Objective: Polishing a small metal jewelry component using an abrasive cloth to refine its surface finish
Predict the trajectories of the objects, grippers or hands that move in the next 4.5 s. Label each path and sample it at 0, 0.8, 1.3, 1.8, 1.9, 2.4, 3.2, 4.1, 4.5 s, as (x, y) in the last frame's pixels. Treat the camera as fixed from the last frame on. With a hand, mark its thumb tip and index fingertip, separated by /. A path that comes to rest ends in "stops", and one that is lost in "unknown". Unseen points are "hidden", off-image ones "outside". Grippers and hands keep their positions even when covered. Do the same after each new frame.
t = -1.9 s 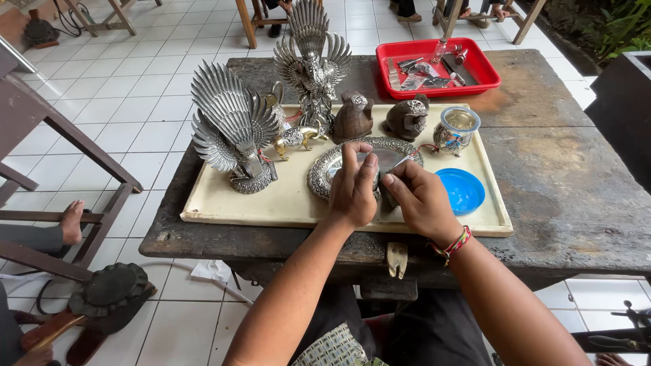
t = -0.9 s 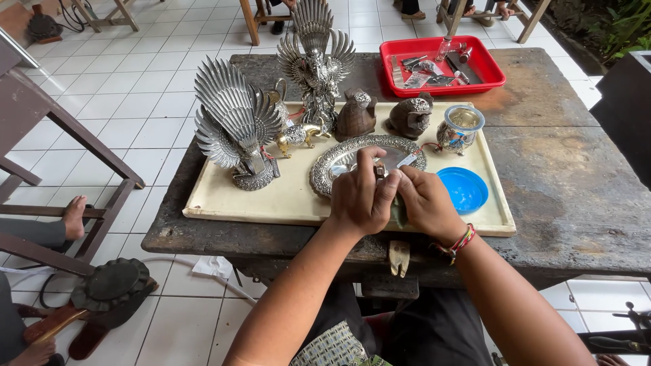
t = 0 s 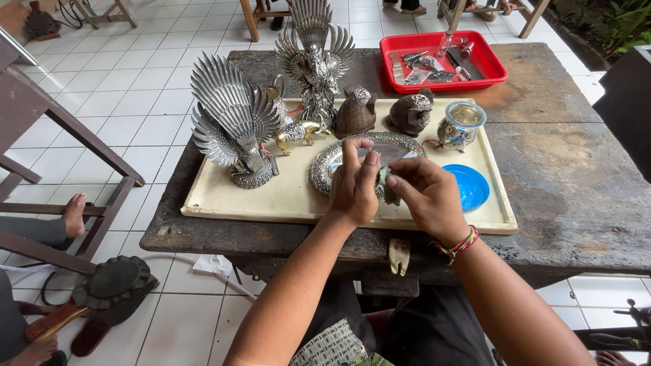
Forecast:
green abrasive cloth: (387, 185) (401, 174) (387, 185) (408, 171) (410, 166) (393, 175) (395, 178) (393, 205) (391, 185)
small silver jewelry piece: hidden hidden (369, 160) (372, 164) (371, 163) (367, 160) (378, 156) (382, 168) hidden
left hand: (372, 156)/(373, 148) (371, 157)/(373, 147) (378, 158)/(378, 150) (380, 164)/(379, 147) (368, 158)/(370, 145) (377, 158)/(376, 146) (384, 160)/(382, 151) (389, 176)/(386, 156) (371, 158)/(374, 149)
right hand: (389, 180)/(391, 167) (417, 167)/(413, 163) (389, 187)/(392, 172) (421, 158)/(412, 166) (422, 159)/(412, 159) (397, 180)/(405, 167) (395, 172)/(403, 167) (403, 188)/(399, 195) (391, 180)/(395, 163)

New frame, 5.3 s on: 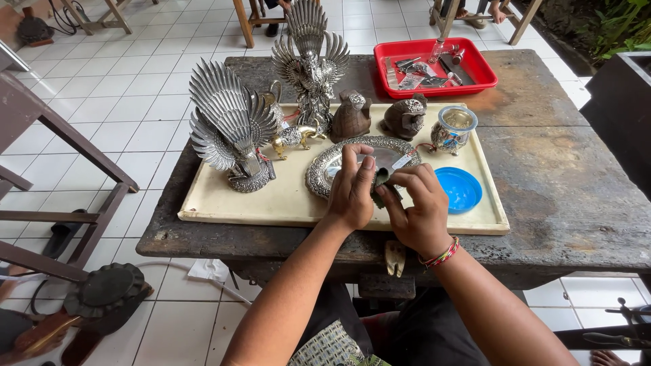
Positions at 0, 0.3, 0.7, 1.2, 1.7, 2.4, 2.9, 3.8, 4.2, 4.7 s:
green abrasive cloth: (382, 185) (381, 181) (378, 187) (386, 196) (377, 187) (378, 183) (388, 184) (380, 171) (381, 179) (384, 197)
left hand: (367, 159)/(371, 153) (360, 157)/(368, 153) (370, 161)/(375, 154) (378, 176)/(374, 156) (366, 164)/(368, 156) (366, 160)/(374, 160) (380, 171)/(377, 161) (364, 159)/(370, 159) (364, 162)/(372, 162) (374, 167)/(376, 164)
right hand: (381, 183)/(389, 183) (397, 185)/(382, 181) (384, 185)/(383, 178) (389, 177)/(387, 179) (385, 189)/(385, 177) (384, 184)/(386, 179) (389, 171)/(385, 182) (380, 182)/(381, 176) (399, 181)/(385, 173) (386, 181)/(383, 180)

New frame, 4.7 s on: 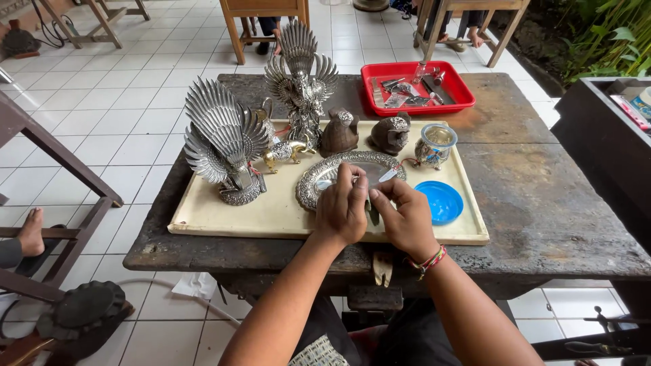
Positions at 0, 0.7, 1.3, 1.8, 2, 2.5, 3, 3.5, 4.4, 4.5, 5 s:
green abrasive cloth: (372, 207) (366, 200) (368, 192) (367, 191) (372, 206) (378, 201) (373, 189) (365, 198) (369, 202) (376, 204) (361, 197)
left hand: (363, 179)/(364, 176) (356, 174)/(361, 175) (354, 177)/(360, 173) (355, 175)/(361, 173) (366, 183)/(365, 175) (359, 181)/(362, 173) (357, 177)/(364, 175) (353, 176)/(359, 177) (361, 179)/(360, 177) (369, 184)/(364, 178) (347, 173)/(354, 175)
right hand: (374, 192)/(372, 191) (369, 197)/(368, 188) (382, 201)/(373, 200) (371, 200)/(371, 191) (374, 200)/(376, 200) (387, 189)/(381, 183) (381, 188)/(380, 177) (370, 195)/(368, 191) (371, 196)/(368, 190) (375, 192)/(370, 194) (365, 196)/(366, 190)

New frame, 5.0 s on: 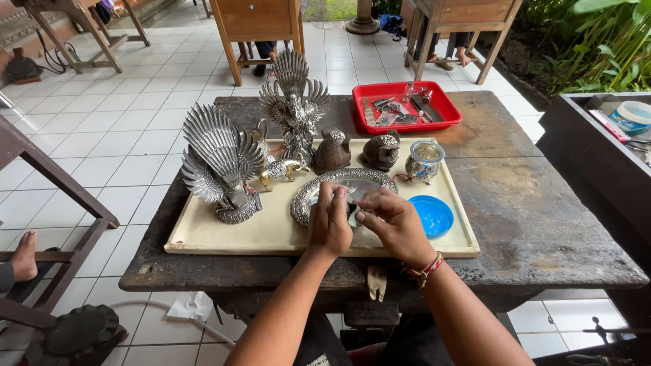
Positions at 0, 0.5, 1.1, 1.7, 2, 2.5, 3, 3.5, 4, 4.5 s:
green abrasive cloth: (353, 212) (367, 220) (352, 206) (354, 208) (367, 221) (356, 211) (356, 220) (367, 220) (357, 214) (363, 203)
left hand: (339, 190)/(346, 192) (357, 205)/(354, 194) (340, 193)/(344, 193) (344, 195)/(346, 192) (355, 202)/(353, 195) (338, 194)/(344, 192) (338, 193)/(346, 194) (358, 201)/(353, 196) (344, 196)/(350, 195) (349, 199)/(353, 195)
right hand: (356, 212)/(357, 206) (362, 199)/(360, 220) (356, 213)/(355, 206) (361, 215)/(356, 206) (369, 205)/(366, 214) (357, 212)/(358, 203) (361, 216)/(360, 207) (365, 211)/(359, 219) (362, 218)/(361, 217) (363, 207)/(370, 212)

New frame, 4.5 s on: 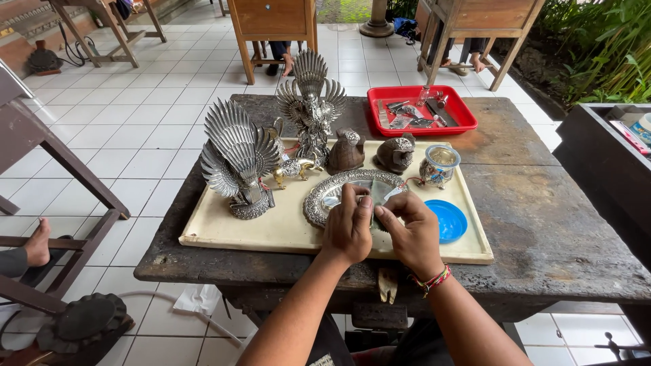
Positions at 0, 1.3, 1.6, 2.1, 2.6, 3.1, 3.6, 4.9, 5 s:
right hand: (378, 207)/(385, 213) (388, 221)/(388, 225) (394, 215)/(388, 215) (379, 217)/(377, 215) (385, 216)/(378, 210) (389, 210)/(385, 219) (376, 215)/(379, 218) stops

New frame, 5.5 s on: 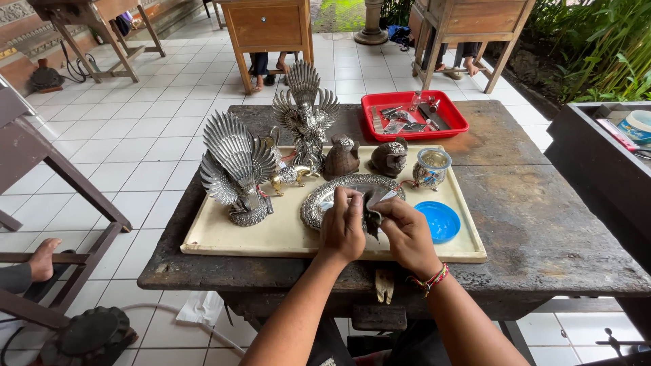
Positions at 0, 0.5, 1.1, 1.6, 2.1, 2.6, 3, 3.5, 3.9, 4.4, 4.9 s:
green abrasive cloth: (372, 216) (372, 210) (371, 208) (374, 209) (362, 209) (371, 202) (367, 214) (364, 207) (368, 203) (363, 207) (363, 205)
left hand: (356, 197)/(360, 198) (360, 198)/(361, 198) (357, 194)/(360, 198) (368, 203)/(363, 197) (346, 192)/(353, 193) (363, 200)/(362, 198) (354, 195)/(357, 197) (351, 194)/(354, 196) (370, 205)/(361, 201) (348, 194)/(354, 195) (363, 206)/(356, 202)
right hand: (382, 217)/(371, 213) (375, 213)/(375, 216) (373, 216)/(370, 213) (374, 208)/(373, 217) (368, 215)/(361, 207) (376, 208)/(375, 212) (368, 215)/(367, 212) (365, 212)/(367, 211) (373, 203)/(370, 213) (366, 213)/(364, 208) (370, 211)/(371, 213)

